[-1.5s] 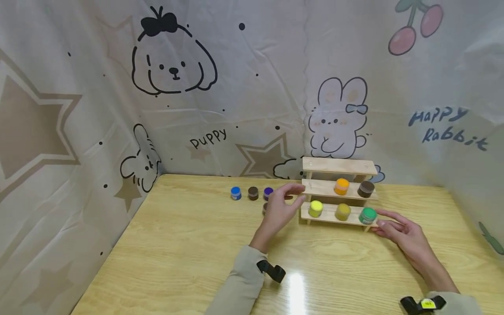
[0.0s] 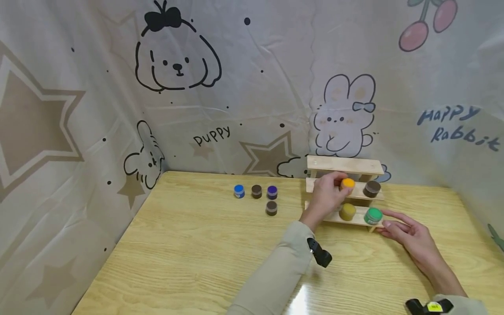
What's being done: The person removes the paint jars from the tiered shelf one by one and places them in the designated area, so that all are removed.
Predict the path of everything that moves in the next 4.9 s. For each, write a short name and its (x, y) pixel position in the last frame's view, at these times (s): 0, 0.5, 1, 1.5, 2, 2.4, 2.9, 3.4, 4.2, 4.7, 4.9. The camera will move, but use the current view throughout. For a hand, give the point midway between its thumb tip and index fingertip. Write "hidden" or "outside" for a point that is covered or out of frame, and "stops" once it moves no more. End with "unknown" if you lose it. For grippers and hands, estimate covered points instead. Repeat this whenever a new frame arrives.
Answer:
orange paint jar: (346, 186) (346, 186) (337, 186) (324, 188) (299, 192) (274, 198) (257, 201) (255, 207) stops
left hand: (346, 183) (345, 184) (336, 184) (323, 187) (300, 190) (275, 196) (258, 198) (256, 204) (255, 206) (258, 198) (263, 196)

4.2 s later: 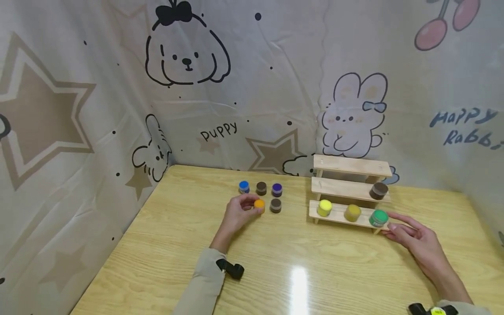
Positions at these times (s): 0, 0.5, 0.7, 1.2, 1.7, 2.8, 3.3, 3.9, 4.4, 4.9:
dark brown paint jar: (379, 191) (379, 191) (379, 191) (379, 191) (379, 191) (379, 190) (379, 191) (369, 190) (354, 192) (325, 191)
left hand: (260, 203) (263, 195) (268, 193) (301, 188) (335, 189) (378, 185) (379, 187) (368, 188) (352, 190) (324, 189)

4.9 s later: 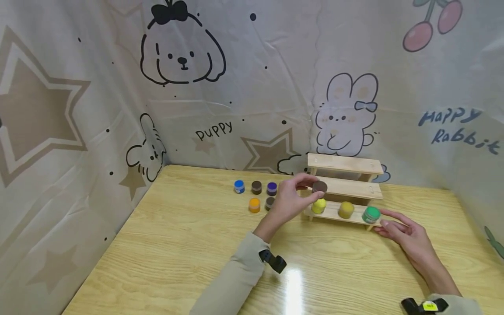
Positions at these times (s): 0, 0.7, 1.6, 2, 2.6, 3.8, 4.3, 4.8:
dark brown paint jar: (319, 188) (272, 187) (238, 195) (236, 203) stops
left hand: (318, 187) (273, 185) (239, 193) (236, 200) (235, 199) (252, 187) (275, 185) (300, 191)

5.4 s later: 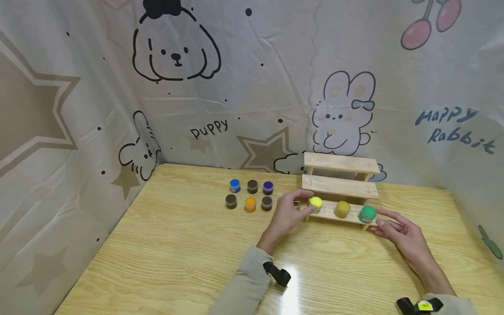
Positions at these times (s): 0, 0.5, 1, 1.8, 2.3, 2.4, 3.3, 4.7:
bright yellow paint jar: (315, 204) (315, 204) (310, 204) (296, 209) (274, 215) (272, 216) (266, 222) (266, 223)
left hand: (312, 200) (315, 201) (310, 201) (296, 207) (275, 212) (273, 213) (267, 219) (289, 212)

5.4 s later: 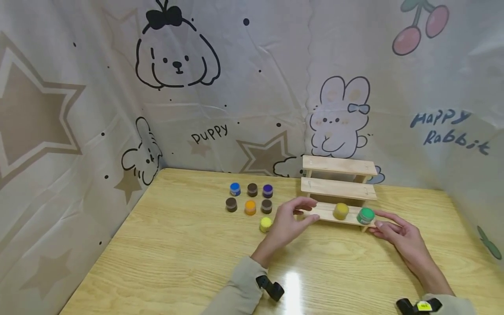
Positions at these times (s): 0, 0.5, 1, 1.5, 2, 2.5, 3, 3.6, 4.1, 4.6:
ochre paint jar: (340, 211) (340, 211) (341, 210) (341, 212) (335, 217) (320, 222) (304, 224) (279, 225) (259, 222) (248, 222)
left hand: (315, 208) (331, 205) (342, 207) (341, 210) (335, 214) (322, 219) (305, 220) (281, 221) (261, 219) (251, 219)

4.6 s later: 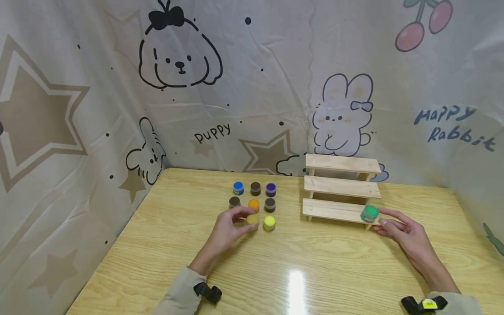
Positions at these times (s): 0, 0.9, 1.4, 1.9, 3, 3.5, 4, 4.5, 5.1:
left hand: (255, 217) (252, 221) (253, 214) (264, 205) (325, 209) (346, 204) (366, 207) stops

